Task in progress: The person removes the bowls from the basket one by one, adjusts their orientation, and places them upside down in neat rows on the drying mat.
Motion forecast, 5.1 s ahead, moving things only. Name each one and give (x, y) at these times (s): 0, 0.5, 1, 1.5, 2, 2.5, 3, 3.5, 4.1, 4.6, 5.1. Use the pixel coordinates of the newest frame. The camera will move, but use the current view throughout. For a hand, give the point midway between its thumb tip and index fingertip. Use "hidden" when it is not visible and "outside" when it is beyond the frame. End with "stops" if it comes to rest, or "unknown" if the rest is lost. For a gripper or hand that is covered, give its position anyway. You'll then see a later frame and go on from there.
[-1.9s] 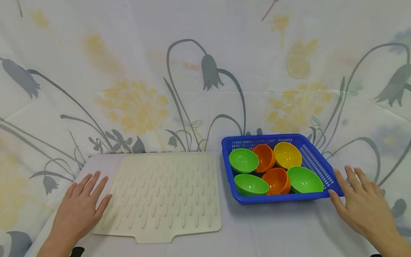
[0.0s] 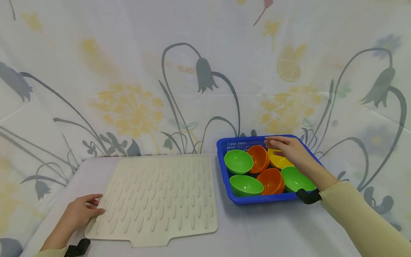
green plastic bowl: (239, 161) (239, 161) (239, 161) (239, 162) (239, 162) (242, 157) (245, 159) (244, 165) (233, 190) (217, 204) (208, 205)
left hand: (108, 201) (108, 202) (109, 202) (108, 202) (108, 201) (107, 200) (105, 198) (127, 187) (183, 194) (201, 204) (199, 202)
right hand: (269, 140) (251, 138) (248, 147) (246, 153) (250, 154) (253, 150) (255, 150) (253, 155) (241, 174) (229, 186) (223, 188)

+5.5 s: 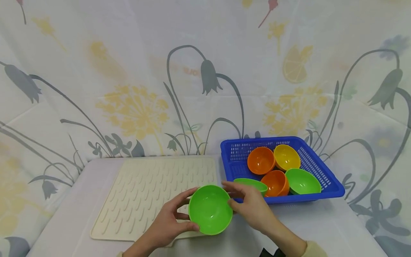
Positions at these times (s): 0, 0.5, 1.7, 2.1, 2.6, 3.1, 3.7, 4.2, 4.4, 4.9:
green plastic bowl: (211, 210) (209, 209) (205, 198) (203, 191) (198, 190) (198, 192) (180, 186) (158, 175) (151, 173) (141, 168)
left hand: (201, 205) (200, 203) (193, 197) (193, 192) (186, 188) (190, 190) (175, 185) (154, 175) (147, 174) (138, 169)
right hand: (226, 191) (222, 194) (218, 183) (219, 183) (213, 187) (214, 187) (196, 186) (173, 174) (164, 173) (155, 171)

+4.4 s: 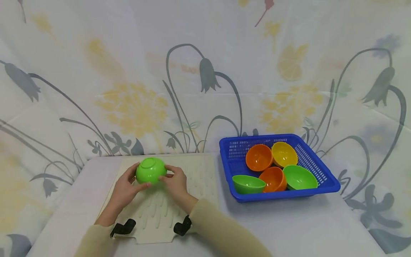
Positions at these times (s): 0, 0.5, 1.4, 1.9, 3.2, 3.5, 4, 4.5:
green plastic bowl: (151, 171) (141, 166) (135, 168) stops
left hand: (147, 172) (138, 167) (131, 169) stops
right hand: (164, 171) (154, 169) (149, 172) (149, 171) (196, 140) (224, 150) (243, 168) (244, 172)

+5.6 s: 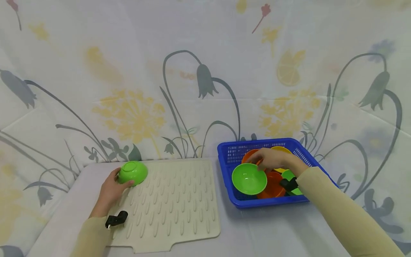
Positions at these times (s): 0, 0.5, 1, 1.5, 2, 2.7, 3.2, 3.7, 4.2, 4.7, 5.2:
green plastic bowl: (249, 179) (250, 175) (243, 180) (232, 195) (219, 209) (214, 203) (211, 202) (211, 201) (210, 194) (207, 193) (204, 194)
left hand: (129, 174) (125, 171) (141, 170) (185, 189) (206, 203) (201, 198) (198, 196) (199, 201) (195, 195) (197, 191) (196, 190)
right hand: (253, 167) (256, 163) (251, 168) (240, 179) (230, 189) (227, 187) (224, 185) (221, 181) (224, 180) (219, 187) (216, 187)

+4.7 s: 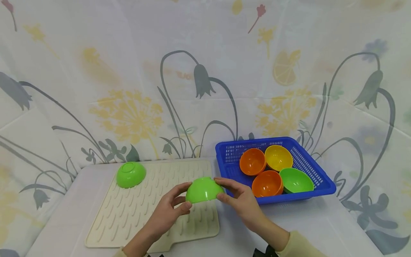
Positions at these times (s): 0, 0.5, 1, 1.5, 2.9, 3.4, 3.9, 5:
green plastic bowl: (205, 191) (202, 192) (197, 190) (186, 185) (164, 173) stops
left hand: (195, 190) (194, 190) (191, 188) (181, 185) (161, 173) stops
right hand: (217, 186) (214, 186) (212, 186) (200, 182) (175, 172) (175, 172) (176, 172) (176, 160)

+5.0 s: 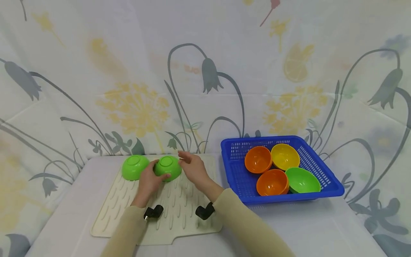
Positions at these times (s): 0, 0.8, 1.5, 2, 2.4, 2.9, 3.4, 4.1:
orange plastic bowl: (258, 160) (258, 160) (258, 160) (257, 160) (257, 159) (258, 154) (255, 154) (241, 166)
left hand: (166, 167) (166, 167) (166, 167) (166, 167) (166, 167) (165, 167) (163, 163) (182, 166)
right hand: (180, 155) (231, 130) (263, 145) (264, 150) (266, 150) (267, 145) (265, 144) (250, 154)

